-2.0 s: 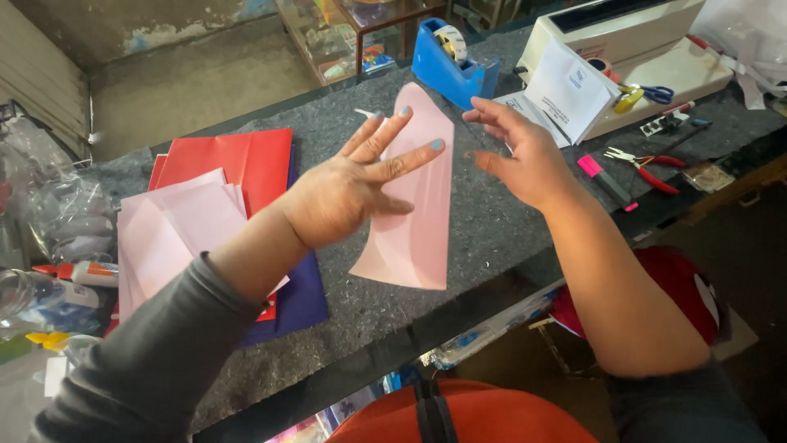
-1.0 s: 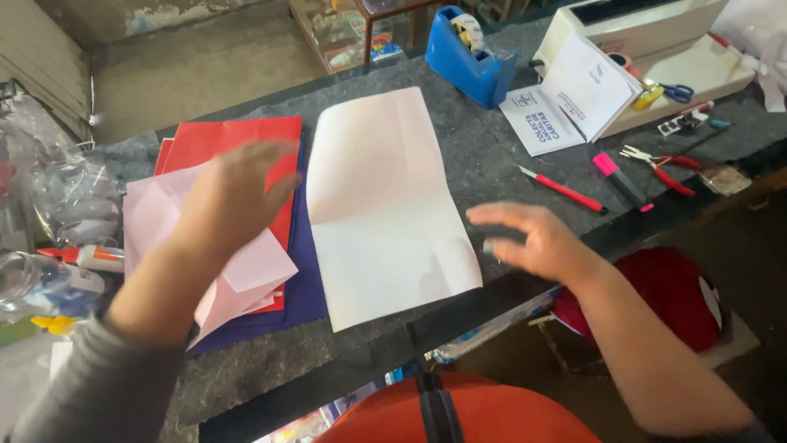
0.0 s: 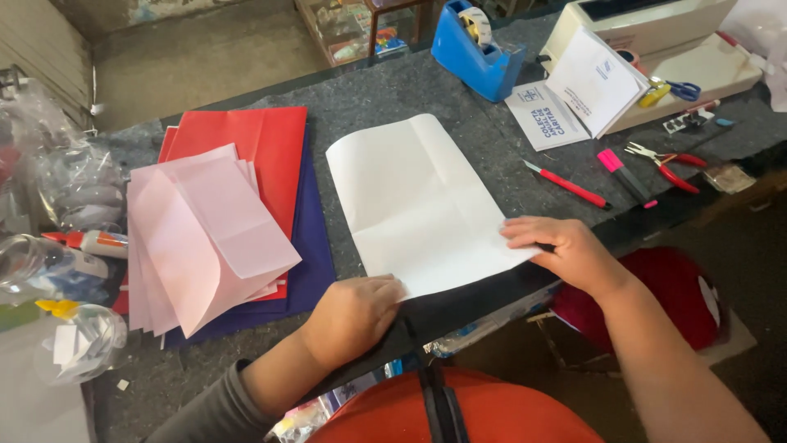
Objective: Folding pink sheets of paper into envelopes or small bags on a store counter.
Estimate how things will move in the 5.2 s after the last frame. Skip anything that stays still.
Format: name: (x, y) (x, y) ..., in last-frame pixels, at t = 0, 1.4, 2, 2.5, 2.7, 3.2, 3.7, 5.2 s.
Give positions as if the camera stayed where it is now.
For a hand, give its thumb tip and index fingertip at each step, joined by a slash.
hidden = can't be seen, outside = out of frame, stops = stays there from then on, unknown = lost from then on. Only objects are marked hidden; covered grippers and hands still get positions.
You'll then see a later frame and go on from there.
pink paper sheet with white reverse: (424, 207) (403, 193) stops
left hand: (398, 308)/(397, 298) (448, 279)/(405, 223) (427, 269)/(412, 231) (428, 269)/(409, 228) (428, 268)/(408, 228) (429, 269)/(409, 228) (430, 272)/(408, 229) (440, 299)/(398, 230)
right hand: (530, 256)/(513, 242) (487, 212)/(495, 211) (484, 208)/(495, 210) (484, 208)/(496, 212) (483, 207)/(496, 212) (483, 206)/(497, 211) (482, 207)/(498, 213) (474, 298)/(493, 228)

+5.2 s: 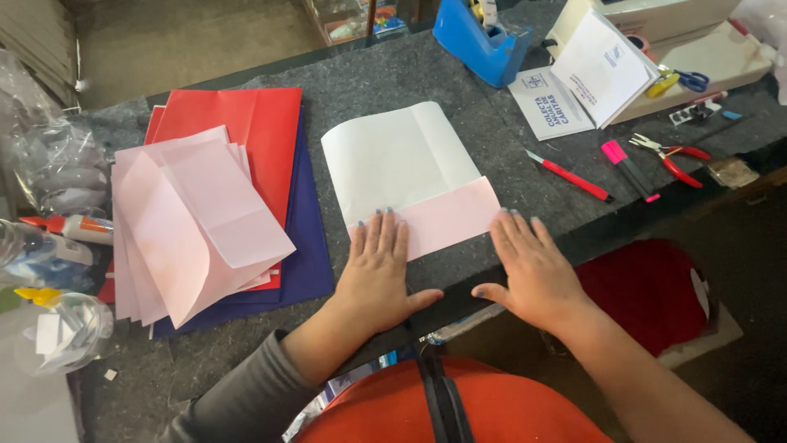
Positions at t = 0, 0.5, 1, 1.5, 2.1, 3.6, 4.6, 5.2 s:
pink paper sheet with white reverse: (407, 181) (409, 186) (413, 188) (419, 184) (423, 183) (424, 213) stops
left hand: (439, 294)/(400, 222) (436, 306)/(380, 225) (469, 320)/(446, 238) (449, 287)/(440, 231) (349, 171)/(327, 157) (464, 258)/(464, 209) (467, 254)/(452, 201) (465, 252)/(439, 196)
right hand: (474, 294)/(497, 223) (477, 286)/(508, 223) (436, 142)/(447, 110) (448, 115)/(445, 94) (481, 151)/(478, 147) (491, 163)/(481, 160) (485, 165)/(491, 172) (482, 156)/(495, 162)

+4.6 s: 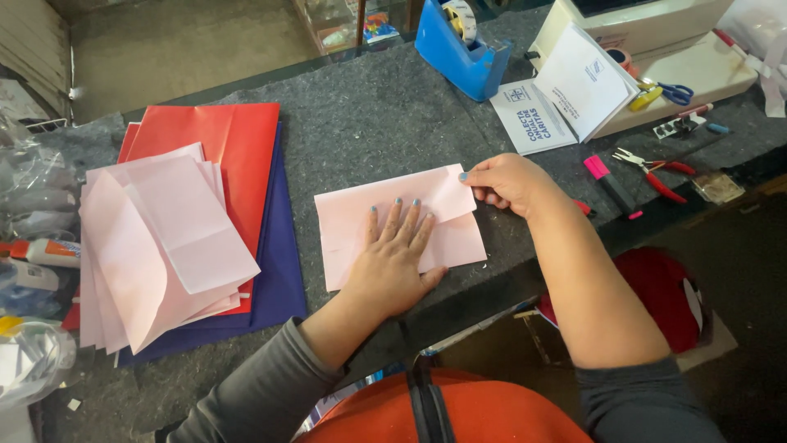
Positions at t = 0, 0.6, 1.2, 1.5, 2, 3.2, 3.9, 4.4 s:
right hand: (463, 177)/(469, 184) (460, 167)/(474, 173) (451, 183)/(461, 187) stops

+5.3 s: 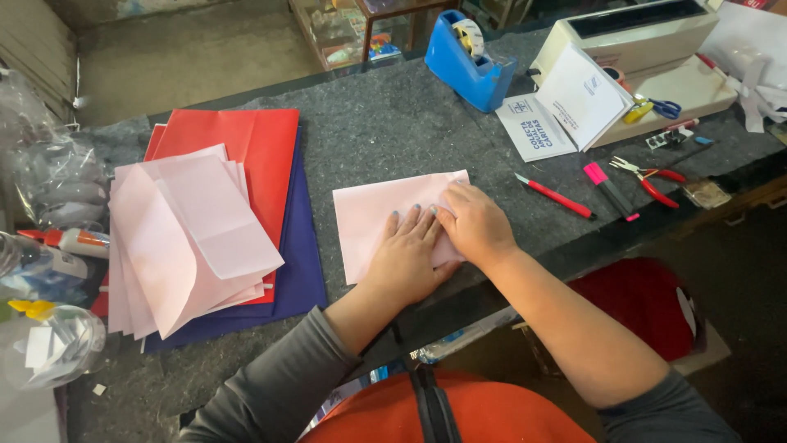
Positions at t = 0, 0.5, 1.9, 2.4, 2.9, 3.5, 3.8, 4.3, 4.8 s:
left hand: (456, 264)/(436, 213) (455, 265)/(435, 213) (416, 233)/(421, 219) (457, 219)/(413, 180) (411, 211)/(369, 173) (388, 217)/(347, 181) (388, 216)/(346, 181) (379, 216)/(347, 190) (365, 219)/(358, 214)
right hand: (437, 211)/(444, 201) (478, 162)/(472, 160) (427, 218)/(442, 174) (442, 214)/(439, 178) (424, 226)/(441, 176) (425, 217)/(459, 165) (399, 233)/(396, 195) (432, 218)/(451, 171) (436, 216)/(453, 172)

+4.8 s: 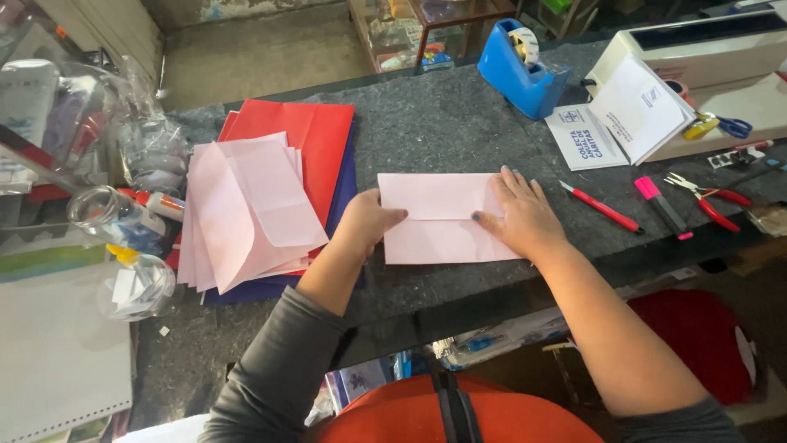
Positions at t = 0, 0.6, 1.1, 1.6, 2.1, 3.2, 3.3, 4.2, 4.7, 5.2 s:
pink paper sheet with white reverse: (449, 218) (276, 134) (187, 199) (229, 216) (229, 216) (203, 201) (198, 200) (298, 204) (382, 221) (385, 210)
stack of folded pink papers: (250, 210) (250, 210) (250, 210) (250, 210) (245, 217) (228, 194) (224, 194) (311, 189) (387, 214) (384, 190)
left hand: (407, 212)/(400, 206) (265, 203)/(243, 178) (212, 254)/(188, 230) (256, 281)/(276, 265) (200, 273)/(168, 260) (251, 281)/(205, 244) (228, 277)/(205, 244) (260, 271)/(211, 225) (337, 229)/(304, 207) (357, 211)/(347, 196)
right hand: (476, 216)/(497, 175) (506, 188)/(518, 165) (495, 193)/(510, 169) (491, 198)/(508, 170) (335, 219)/(332, 198) (258, 182)/(256, 216) (262, 173)/(247, 215) (336, 194)/(330, 177) (402, 197)/(395, 197) (413, 188)/(407, 171)

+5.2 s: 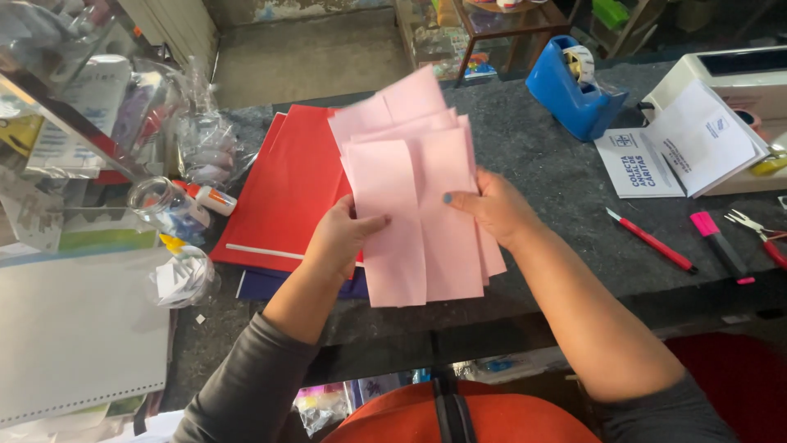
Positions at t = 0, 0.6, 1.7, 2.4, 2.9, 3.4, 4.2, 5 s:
pink paper sheet with white reverse: (416, 218) (487, 193) (483, 174) (468, 196) (471, 188) stops
stack of folded pink papers: (416, 197) (490, 181) (480, 169) (466, 196) (468, 188) stops
left hand: (388, 216)/(380, 200) (465, 170)/(450, 136) (453, 187)/(448, 174) (441, 198)/(424, 190) (452, 201)/(424, 189) (435, 190)/(428, 191) (443, 201)/(448, 194) (444, 198)/(449, 190)
right hand: (446, 199)/(441, 181) (529, 176)/(542, 144) (511, 181)/(505, 168) (494, 195)/(490, 182) (492, 196)/(495, 168) (492, 191)/(494, 171) (501, 185)/(493, 171) (499, 187)/(492, 169)

